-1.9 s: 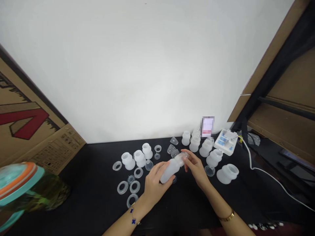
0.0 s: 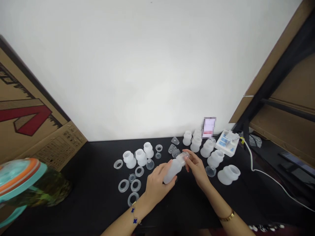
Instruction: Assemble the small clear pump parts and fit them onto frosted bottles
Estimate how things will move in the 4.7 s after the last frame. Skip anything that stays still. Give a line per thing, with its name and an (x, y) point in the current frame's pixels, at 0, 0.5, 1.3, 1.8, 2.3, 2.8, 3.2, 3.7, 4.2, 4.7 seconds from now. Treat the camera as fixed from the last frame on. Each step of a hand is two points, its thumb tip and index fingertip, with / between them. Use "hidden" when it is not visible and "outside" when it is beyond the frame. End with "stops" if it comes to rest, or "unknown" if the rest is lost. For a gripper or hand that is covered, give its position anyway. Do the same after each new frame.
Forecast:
left hand: (174, 176)/(171, 161) (165, 161)/(176, 172) (170, 164)/(176, 168) (174, 171)/(173, 162) (170, 171)/(170, 160) (172, 174)/(172, 162) (173, 175)/(170, 162) (174, 175)/(171, 164) (174, 178)/(171, 163) (181, 191)/(173, 157)

